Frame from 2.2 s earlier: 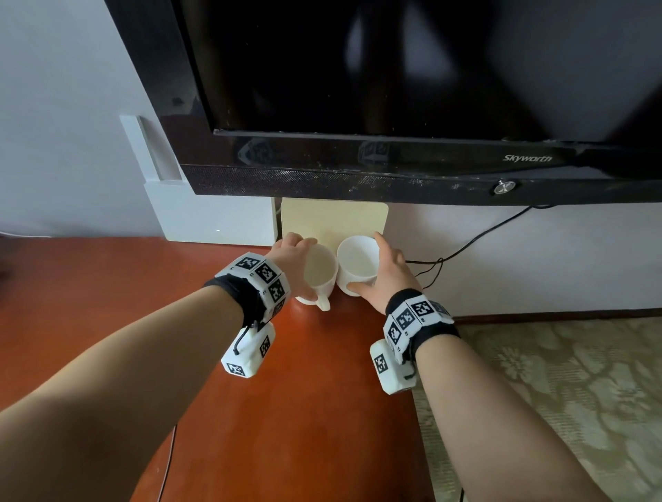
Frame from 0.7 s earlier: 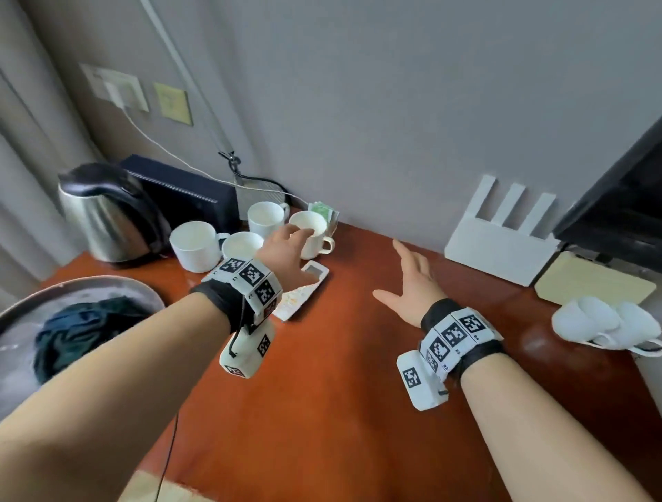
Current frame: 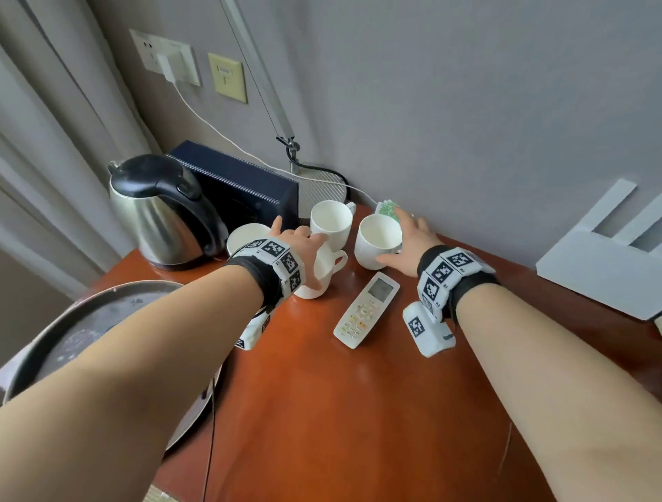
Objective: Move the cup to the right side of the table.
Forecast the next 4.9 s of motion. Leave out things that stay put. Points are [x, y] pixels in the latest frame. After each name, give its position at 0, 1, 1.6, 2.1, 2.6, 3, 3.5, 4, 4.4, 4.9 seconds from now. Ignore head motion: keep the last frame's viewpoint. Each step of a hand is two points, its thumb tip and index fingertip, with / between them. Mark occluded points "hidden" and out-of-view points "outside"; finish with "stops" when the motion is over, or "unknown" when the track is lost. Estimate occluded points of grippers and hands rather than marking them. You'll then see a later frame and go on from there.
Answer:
white mug: [317, 272] [317, 277] [501, 348] outside outside outside outside outside outside outside
white mug: [378, 241] [384, 232] [585, 306] outside outside outside outside outside outside outside
left hand: [323, 285]/[324, 235] [324, 292]/[330, 238] [473, 350]/[494, 265] outside outside outside outside outside outside outside
right hand: [376, 258]/[394, 206] [373, 248]/[402, 191] [578, 333]/[654, 245] outside outside outside outside outside outside outside

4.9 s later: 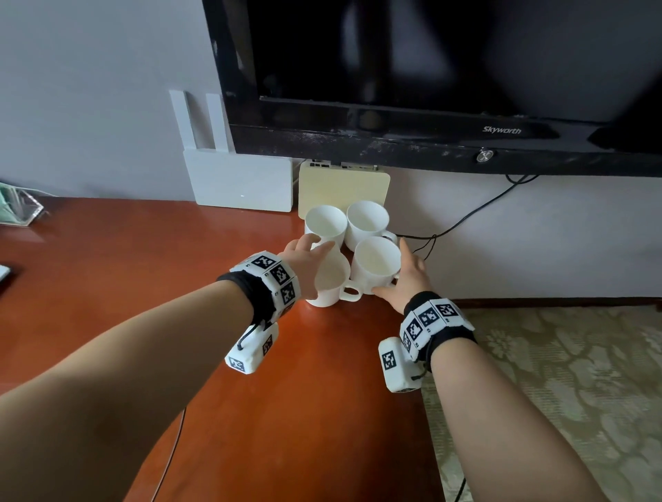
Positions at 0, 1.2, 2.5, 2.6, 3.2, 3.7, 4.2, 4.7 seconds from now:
white mug: outside outside outside outside outside [9, 292] [259, 351] [329, 346]
white mug: outside outside outside outside outside [61, 279] [353, 347] [381, 324]
left hand: [312, 294]/[329, 238] outside outside outside outside outside [231, 396]/[260, 315] [310, 377]/[343, 319]
right hand: [373, 288]/[395, 239] outside outside outside outside [23, 296]/[92, 228] [331, 361]/[373, 302] [360, 328]/[399, 290]

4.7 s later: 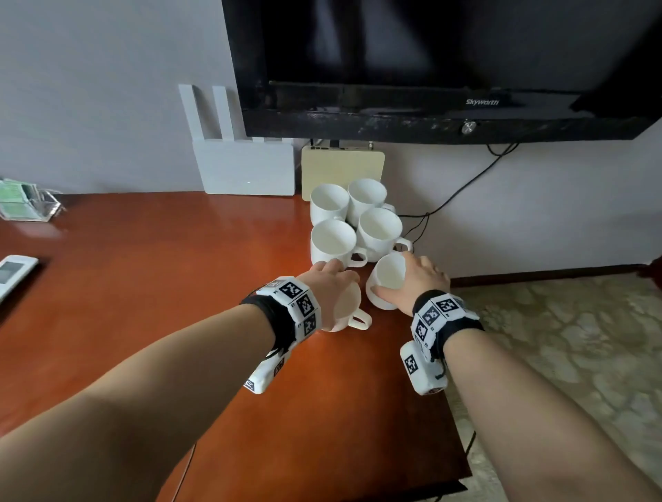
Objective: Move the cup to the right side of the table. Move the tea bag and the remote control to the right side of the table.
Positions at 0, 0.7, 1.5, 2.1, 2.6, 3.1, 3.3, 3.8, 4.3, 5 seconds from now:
white mug: [342, 306] [340, 296] [341, 290] stops
clear holder with green tea bags: [26, 201] [26, 201] [26, 201] [26, 201] [26, 201] [26, 201] [27, 200] [26, 214] [18, 245] outside
white remote control: [12, 275] [12, 275] [12, 275] [12, 275] [12, 275] [12, 275] [9, 294] outside [31, 290] [42, 277]
left hand: [331, 326]/[355, 277] [328, 316]/[342, 251] [307, 305]/[301, 239] [8, 303]/outside outside outside [10, 214]/[10, 176] [4, 232]/[6, 201] outside/[2, 225] outside
right hand: [370, 284]/[402, 250] [385, 290]/[404, 247] [349, 261]/[378, 222] [109, 267]/[142, 221] outside/[28, 191] outside [13, 268]/[36, 258] [6, 265]/[15, 271] [16, 274]/[29, 253] [34, 297]/[69, 258]

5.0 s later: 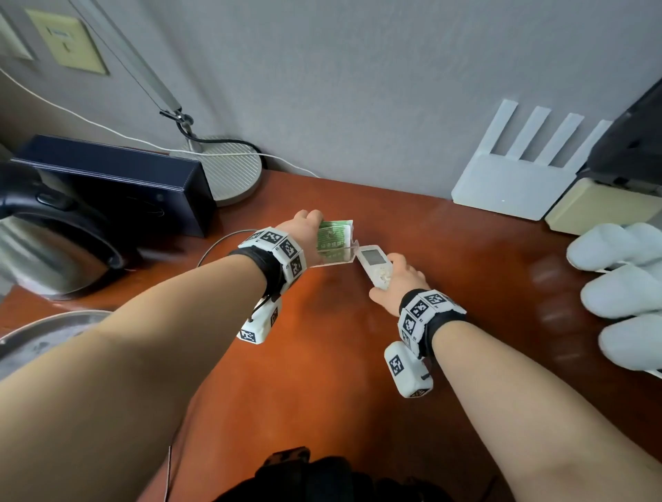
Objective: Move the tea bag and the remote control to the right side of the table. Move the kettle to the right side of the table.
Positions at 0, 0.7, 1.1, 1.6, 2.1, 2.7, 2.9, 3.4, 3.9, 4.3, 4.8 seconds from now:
clear holder with green tea bags: [333, 242] [596, 358] outside outside outside stops
white remote control: [379, 271] [621, 368] outside outside outside outside stops
steel kettle with black lid: [50, 233] [50, 233] [50, 233] [50, 233] [50, 233] [50, 233] [50, 233] [50, 233] [50, 233] [50, 233] [31, 230]
left hand: [326, 258]/[319, 221] [588, 384]/[575, 327] outside/[657, 394] outside outside/[659, 382] outside outside [530, 397]/[498, 318] [176, 317]/[133, 253] outside [4, 259]/outside
right hand: [376, 290]/[391, 256] [659, 421]/[656, 367] outside outside outside outside outside [599, 363]/[608, 285] [279, 283]/[283, 211] [99, 235]/[109, 185] [51, 227]/[51, 170]

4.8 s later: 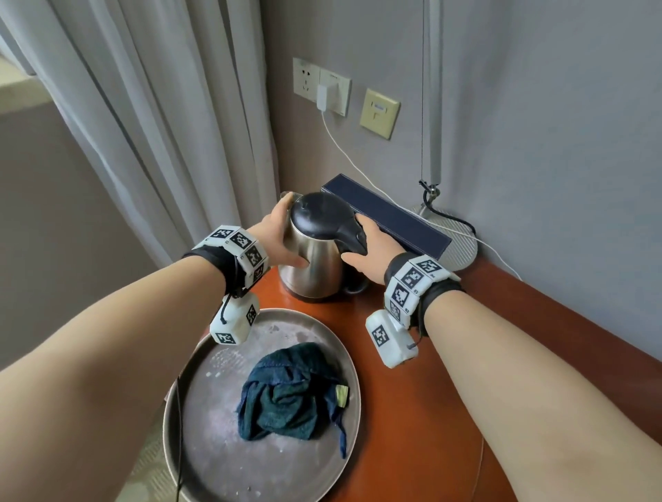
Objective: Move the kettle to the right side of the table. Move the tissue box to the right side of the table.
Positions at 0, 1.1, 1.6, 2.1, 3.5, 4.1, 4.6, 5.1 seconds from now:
steel kettle with black lid: [321, 246] [429, 310] [618, 423] outside outside outside outside outside
left hand: [305, 264]/[286, 193] [413, 326]/[411, 248] [618, 447]/[617, 353] outside outside outside outside [431, 267]/[427, 192]
right hand: [345, 256]/[359, 213] [471, 321]/[472, 274] outside outside outside outside outside [482, 296]/[524, 231]

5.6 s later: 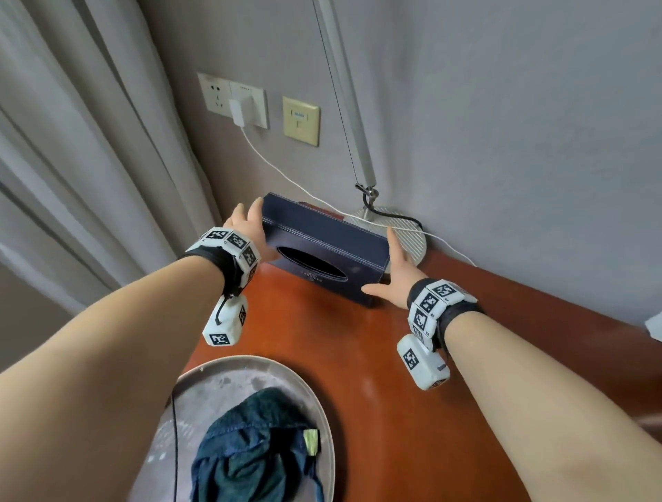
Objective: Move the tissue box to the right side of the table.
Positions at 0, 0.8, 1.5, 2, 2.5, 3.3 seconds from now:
dark blue tissue box: [323, 249] [350, 266] [515, 303] [531, 336] [528, 320] [539, 327]
left hand: [279, 255]/[257, 198] [309, 257]/[283, 214] [500, 300]/[468, 246] [519, 322]/[493, 276] [514, 318]/[498, 276] [543, 348]/[528, 292]
right hand: [364, 288]/[391, 225] [399, 295]/[425, 244] [646, 371]/outside outside [636, 366]/[651, 347] [640, 397]/[641, 336]

